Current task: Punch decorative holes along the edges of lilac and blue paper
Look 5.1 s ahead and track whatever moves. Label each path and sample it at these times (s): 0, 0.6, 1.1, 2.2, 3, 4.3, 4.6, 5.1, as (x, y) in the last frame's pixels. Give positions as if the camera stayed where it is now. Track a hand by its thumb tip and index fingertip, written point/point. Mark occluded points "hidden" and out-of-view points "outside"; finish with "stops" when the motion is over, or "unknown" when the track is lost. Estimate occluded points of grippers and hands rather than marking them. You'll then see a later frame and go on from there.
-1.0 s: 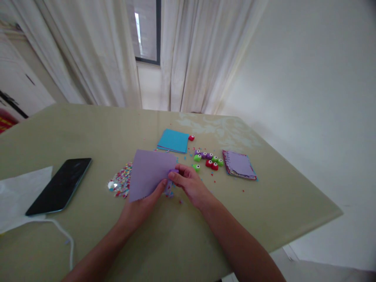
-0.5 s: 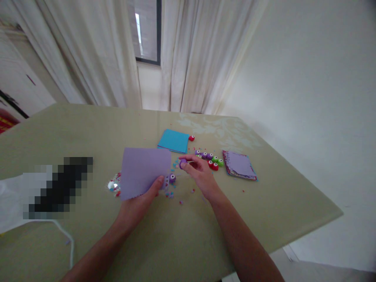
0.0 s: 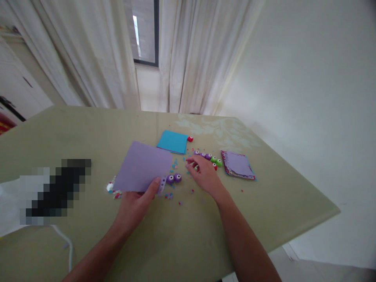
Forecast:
green craft punch: (196, 168) (191, 165) (176, 172) (173, 172) (171, 173) (184, 173) stops
green craft punch: (196, 158) (196, 158) (196, 158) (196, 158) (196, 158) (196, 158) (196, 160) (187, 161)
left hand: (159, 178)/(152, 191) (161, 176)/(156, 178) (161, 176)/(156, 175) (163, 179)/(160, 178) (164, 180)/(163, 177) (161, 177)/(159, 181) (162, 176)/(160, 182) (164, 178)/(160, 184)
right hand: (187, 165)/(184, 163) (187, 167)/(188, 162) (169, 175)/(173, 172) (173, 169)/(173, 172) (169, 171)/(170, 177) (182, 174)/(181, 170) (197, 164)/(194, 157) (184, 162)/(184, 159)

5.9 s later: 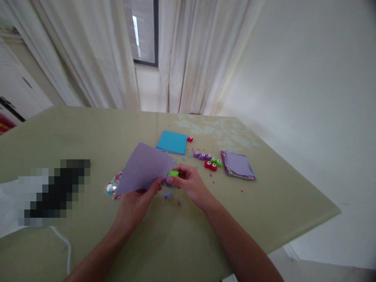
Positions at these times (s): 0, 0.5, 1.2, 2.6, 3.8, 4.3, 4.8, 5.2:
green craft punch: (173, 174) (172, 173) (172, 172) (187, 170) hidden hidden hidden hidden
purple craft punch: (197, 155) (197, 155) (197, 155) (197, 155) (177, 168) stops
left hand: (162, 179)/(159, 186) (163, 180)/(161, 186) (163, 180)/(163, 179) (162, 178)/(159, 184) stops
right hand: (165, 179)/(170, 177) (170, 173)/(172, 176) (170, 170)/(173, 179) (187, 172)/(184, 163) (170, 175)/(174, 164) (168, 176)/(174, 165) (169, 178)/(174, 165) (172, 174)/(176, 166)

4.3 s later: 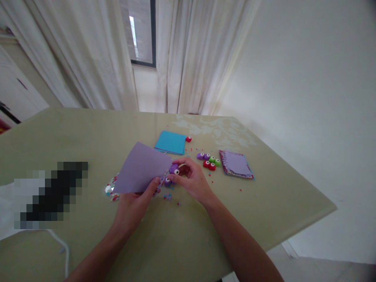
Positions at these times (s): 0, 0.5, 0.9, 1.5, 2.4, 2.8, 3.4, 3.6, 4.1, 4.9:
lilac paper sheet: (142, 168) (143, 168) (147, 169) (150, 169) (149, 170) (145, 168) stops
purple craft punch: (174, 169) (174, 170) (173, 170) (172, 172) (173, 173) (185, 161) (185, 170) (185, 170) hidden hidden
red craft punch: (206, 164) (206, 164) (206, 164) (206, 164) (206, 164) (206, 164) (207, 164) (207, 164) (180, 165) (177, 167)
right hand: (167, 177)/(172, 165) (167, 178)/(172, 165) (170, 174)/(175, 167) (170, 173)/(170, 173) (169, 174)/(173, 175) (181, 163)/(182, 158) (191, 166)/(187, 159) (207, 163)/(205, 161) (178, 169)/(181, 160) (171, 172)/(175, 162)

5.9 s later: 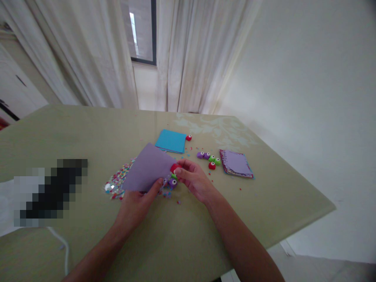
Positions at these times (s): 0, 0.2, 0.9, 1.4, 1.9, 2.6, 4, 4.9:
lilac paper sheet: (149, 168) (150, 167) (151, 168) (152, 168) (151, 168) (150, 167) (151, 156) (159, 159)
red craft punch: (175, 168) (175, 167) (177, 167) (176, 167) (177, 167) (177, 166) (190, 165) (190, 165)
purple craft punch: (200, 155) (200, 155) (200, 155) (200, 155) (200, 155) (200, 155) (200, 154) (180, 165)
left hand: (162, 178)/(158, 185) (162, 177)/(158, 182) (163, 179)/(160, 179) (162, 179)/(159, 179) (163, 179)/(159, 179) (162, 178)/(158, 183) (154, 171)/(152, 171) (159, 175)/(153, 169)
right hand: (175, 170)/(175, 167) (176, 166)/(174, 166) (175, 167)/(175, 166) (175, 167)/(175, 168) (173, 168)/(175, 169) (173, 169)/(174, 167) (200, 157)/(200, 153) (173, 169)/(174, 159)

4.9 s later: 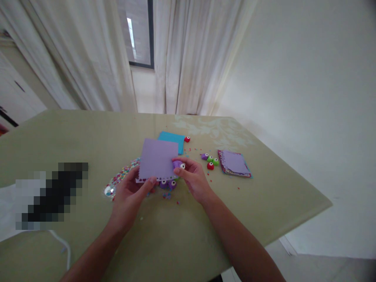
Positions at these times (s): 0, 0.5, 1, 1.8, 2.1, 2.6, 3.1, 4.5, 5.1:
lilac paper sheet: (158, 161) (146, 165) (140, 163) (141, 162) (142, 163) (144, 168) (146, 164) (149, 165) (142, 165)
purple craft punch: (179, 165) (174, 167) (171, 168) (169, 170) (167, 172) (168, 173) (166, 176) (167, 177) (180, 162)
left hand: (158, 176)/(152, 170) (158, 176)/(156, 180) (154, 175)/(154, 179) (157, 176)/(156, 180) (157, 176)/(156, 180) (157, 178)/(153, 177) (159, 177)/(157, 180) (160, 177)/(160, 180) (157, 176)/(156, 181)
right hand: (172, 170)/(173, 161) (168, 173)/(170, 160) (168, 173)/(169, 164) (167, 174)/(170, 165) (166, 176)/(167, 168) (166, 175)/(166, 169) (165, 175)/(165, 170) (163, 179)/(162, 177) (178, 164)/(179, 158)

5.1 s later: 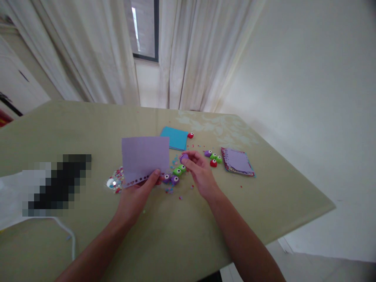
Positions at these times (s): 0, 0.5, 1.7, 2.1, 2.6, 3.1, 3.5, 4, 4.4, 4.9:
lilac paper sheet: (145, 159) (147, 158) (178, 178) (180, 180) (144, 157) (145, 160) (148, 161) (153, 162) (154, 163) (154, 166)
purple craft punch: (184, 158) (198, 160) (188, 158) hidden hidden hidden hidden hidden hidden hidden
purple craft punch: (208, 154) (208, 154) hidden hidden (184, 158) (174, 163) (176, 165) (173, 170) stops
left hand: (160, 170)/(159, 175) (160, 171)/(160, 176) (178, 195)/(178, 191) (179, 194)/(180, 186) (159, 170)/(157, 172) (159, 171)/(157, 172) (162, 171)/(158, 172) (164, 174)/(162, 178) (165, 175)/(161, 175) (166, 175)/(161, 175)
right hand: (182, 159)/(182, 154) (197, 163)/(194, 160) (186, 160)/(183, 157) (178, 165)/(174, 160) (184, 161)/(183, 156) (174, 166)/(173, 164) (174, 166)/(172, 165) (172, 168)/(171, 166) (169, 173)/(167, 168) (167, 173)/(168, 171)

